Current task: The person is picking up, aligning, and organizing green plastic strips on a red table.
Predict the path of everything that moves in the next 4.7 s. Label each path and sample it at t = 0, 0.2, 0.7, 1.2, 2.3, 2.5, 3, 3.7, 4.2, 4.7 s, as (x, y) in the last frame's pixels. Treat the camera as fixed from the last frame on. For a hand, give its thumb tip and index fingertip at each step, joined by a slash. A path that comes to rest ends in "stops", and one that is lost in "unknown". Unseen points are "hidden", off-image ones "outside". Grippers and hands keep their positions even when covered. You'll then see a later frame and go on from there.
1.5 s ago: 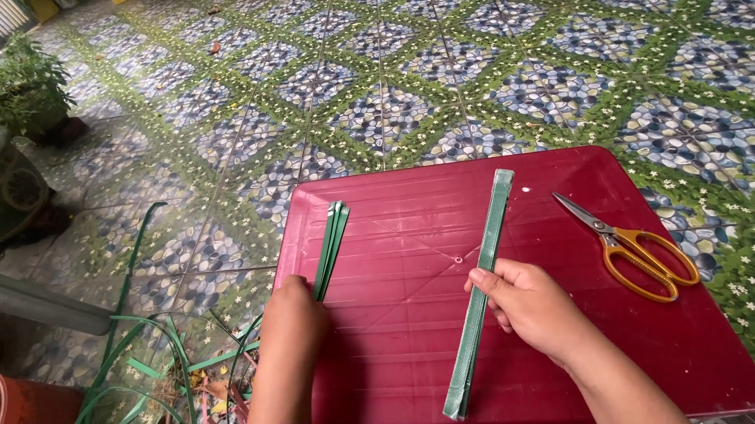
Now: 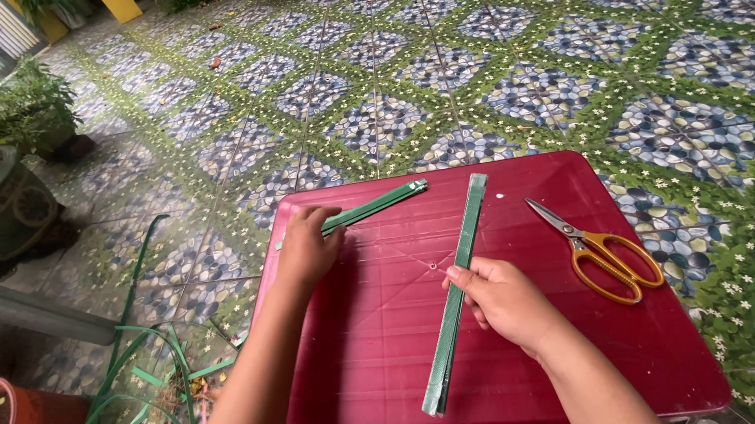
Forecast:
bundle of green plastic strips: (352, 216) (352, 215) (344, 223) (323, 213) (311, 226) stops
green strip with white patch: hidden hidden hidden hidden (422, 319) (413, 317) (457, 285) (476, 302) (470, 301) (465, 304)
light green plastic strip: hidden hidden hidden hidden hidden hidden (388, 294) (368, 285) (349, 282) (341, 286)
dark green plastic strip: (455, 294) (447, 301) (456, 294) (456, 295) (415, 319) (402, 317) (381, 305) (360, 298) (340, 293) (338, 296)
left hand: (342, 228)/(339, 212) (350, 240)/(350, 224) (335, 236)/(328, 238) (301, 227)/(308, 224) (427, 339)/(424, 317) (421, 332)/(414, 317) (396, 308)/(391, 301) (374, 297)/(371, 290) (352, 289)/(355, 276) (345, 278)/(359, 284)
right hand: (452, 269)/(445, 291) (444, 275)/(439, 297) (451, 270)/(444, 292) (452, 270)/(444, 291) (414, 305)/(415, 327) (420, 307)/(421, 330) (459, 282)/(454, 293) (495, 303)/(484, 323) (481, 304)/(466, 304) (455, 304)/(456, 316)

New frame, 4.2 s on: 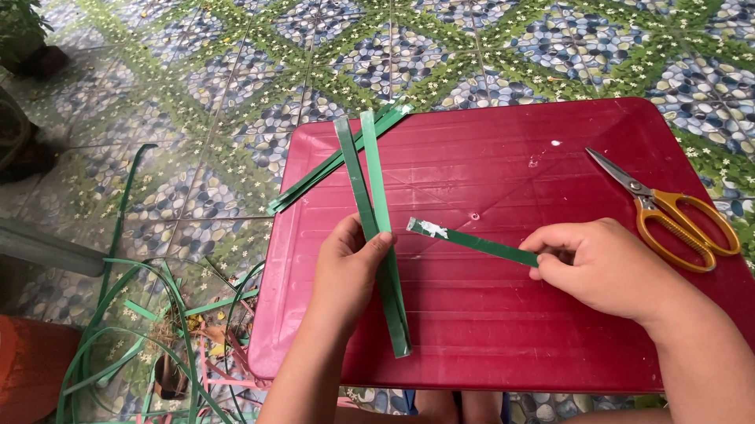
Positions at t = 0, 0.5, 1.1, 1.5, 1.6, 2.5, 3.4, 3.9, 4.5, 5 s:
green strip with white patch: (525, 258) (521, 261) (528, 259) (531, 249) (541, 243) (528, 246) (528, 262) (528, 265) (512, 291) (512, 291)
light green plastic strip: (383, 226) (377, 230) (373, 233) (379, 224) (375, 217) (377, 217) (381, 227) (382, 227) (384, 227) (445, 207)
dark green plastic strip: (373, 238) (374, 242) (369, 238) (374, 230) (371, 220) (372, 223) (378, 231) (379, 231) (365, 230) (383, 223)
dark green plastic strip: hidden hidden hidden hidden hidden hidden hidden hidden (364, 237) (383, 238)
left hand: (388, 235)/(390, 221) (384, 221)/(397, 230) (412, 243)/(407, 224) (420, 250)/(412, 226) (418, 248)/(405, 233) (422, 246)/(405, 236) (426, 246)/(415, 235) (418, 239)/(415, 239) (386, 226)/(397, 213) (405, 227)/(421, 213)
right hand: (540, 261)/(518, 260) (511, 259)/(506, 273) (504, 262)/(499, 264) (503, 255)/(500, 249) (508, 241)/(500, 237) (501, 251)/(496, 234) (488, 260)/(478, 244) (486, 262)/(476, 246) (469, 281)/(465, 276) (453, 279)/(458, 293)

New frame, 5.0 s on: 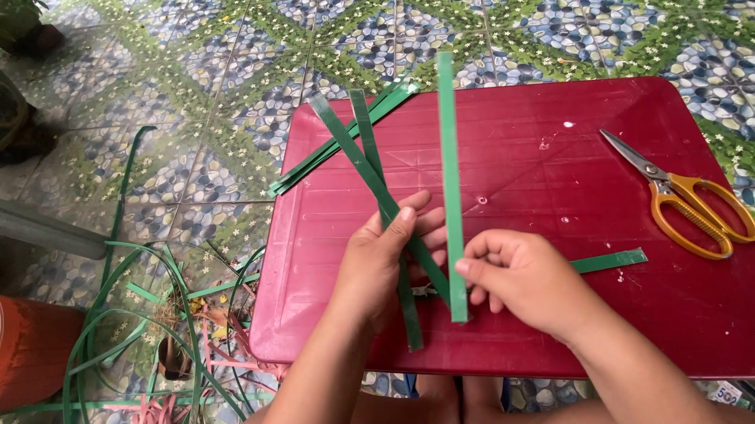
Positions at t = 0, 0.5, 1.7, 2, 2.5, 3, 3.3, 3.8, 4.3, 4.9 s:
light green plastic strip: (452, 188) (437, 220) (407, 241) (404, 250) (437, 269) (461, 251) (459, 247) (480, 215) (495, 198) (512, 190)
dark green plastic strip: (387, 205) (398, 212) (352, 194) (340, 196) (311, 199) (321, 200) (321, 199) (343, 199) (364, 200) (385, 212)
dark green plastic strip: (387, 220) (393, 215) (350, 197) (337, 199) (310, 202) (318, 201) (318, 201) (340, 202) (358, 206) (379, 212)
left hand: (411, 209)/(426, 195) (439, 224)/(435, 222) (391, 197)/(407, 190) (366, 190)/(394, 177) (344, 187)/(360, 180) (337, 185)/(368, 168) (341, 187)/(368, 169) (368, 194)/(388, 180) (374, 208)/(400, 200) (396, 238)/(398, 245)
right hand: (459, 264)/(464, 278) (460, 267)/(443, 276) (481, 368)/(477, 381) (464, 356)/(461, 370) (483, 328)/(468, 346) (480, 284)/(477, 298) (480, 284)/(475, 292) (485, 239)/(473, 271) (488, 232)/(464, 232) (503, 221)/(481, 218)

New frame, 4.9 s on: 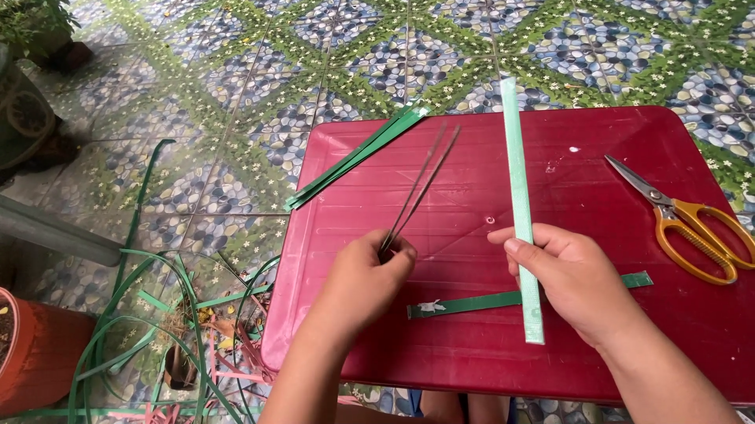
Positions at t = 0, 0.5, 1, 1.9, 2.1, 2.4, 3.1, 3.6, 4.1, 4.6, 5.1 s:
light green plastic strip: (520, 212) (535, 236) (526, 207) stops
dark green plastic strip: (399, 230) (420, 262) (395, 219) (383, 223) (382, 223) stops
dark green plastic strip: (393, 230) (418, 263) (392, 221) (380, 226) (378, 226) stops
left hand: (408, 255)/(410, 262) (419, 323)/(409, 293) (417, 238)/(426, 238) (404, 229)/(415, 229) (403, 228)/(413, 228) (399, 227)/(410, 226) stops
right hand: (512, 242)/(490, 238) (532, 239)/(506, 252) (509, 241)/(487, 230) stops

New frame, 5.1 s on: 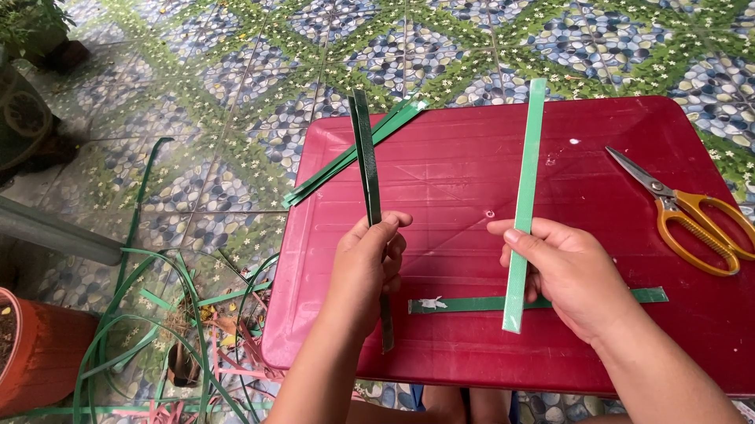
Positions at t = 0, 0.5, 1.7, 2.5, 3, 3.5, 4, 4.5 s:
light green plastic strip: (525, 205) (524, 205) (489, 224) (513, 207) (520, 202) stops
dark green plastic strip: (374, 218) (373, 218) (407, 208) (463, 198) (470, 194) stops
dark green plastic strip: (370, 221) (370, 222) (396, 228) (368, 227) (371, 197) stops
left hand: (393, 222)/(406, 221) (393, 221)/(406, 220) (421, 223)/(427, 200) (376, 227)/(386, 220) (378, 208)/(406, 208) (380, 212)/(407, 214) stops
right hand: (508, 233)/(488, 228) (509, 233)/(488, 227) (458, 283)/(448, 284) (471, 266)/(472, 273) stops

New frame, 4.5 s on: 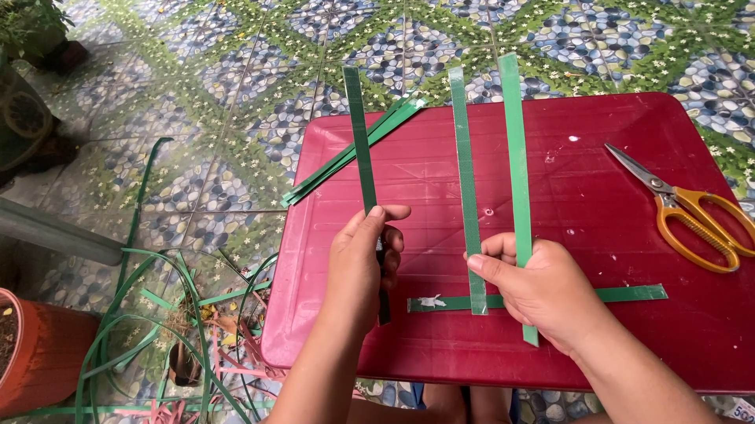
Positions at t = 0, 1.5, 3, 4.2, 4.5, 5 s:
light green plastic strip: (519, 200) (520, 201) (514, 204) (495, 229) stops
dark green plastic strip: (467, 192) (468, 192) (465, 196) (451, 212) stops
dark green plastic strip: (368, 196) (368, 196) (384, 202) (437, 211) stops
left hand: (379, 211)/(405, 214) (381, 212)/(405, 215) (391, 218)/(399, 215) (445, 250)/(440, 216) stops
right hand: (473, 260)/(475, 268) (473, 260)/(474, 268) (471, 262)/(472, 269) (454, 284)/(456, 291) stops

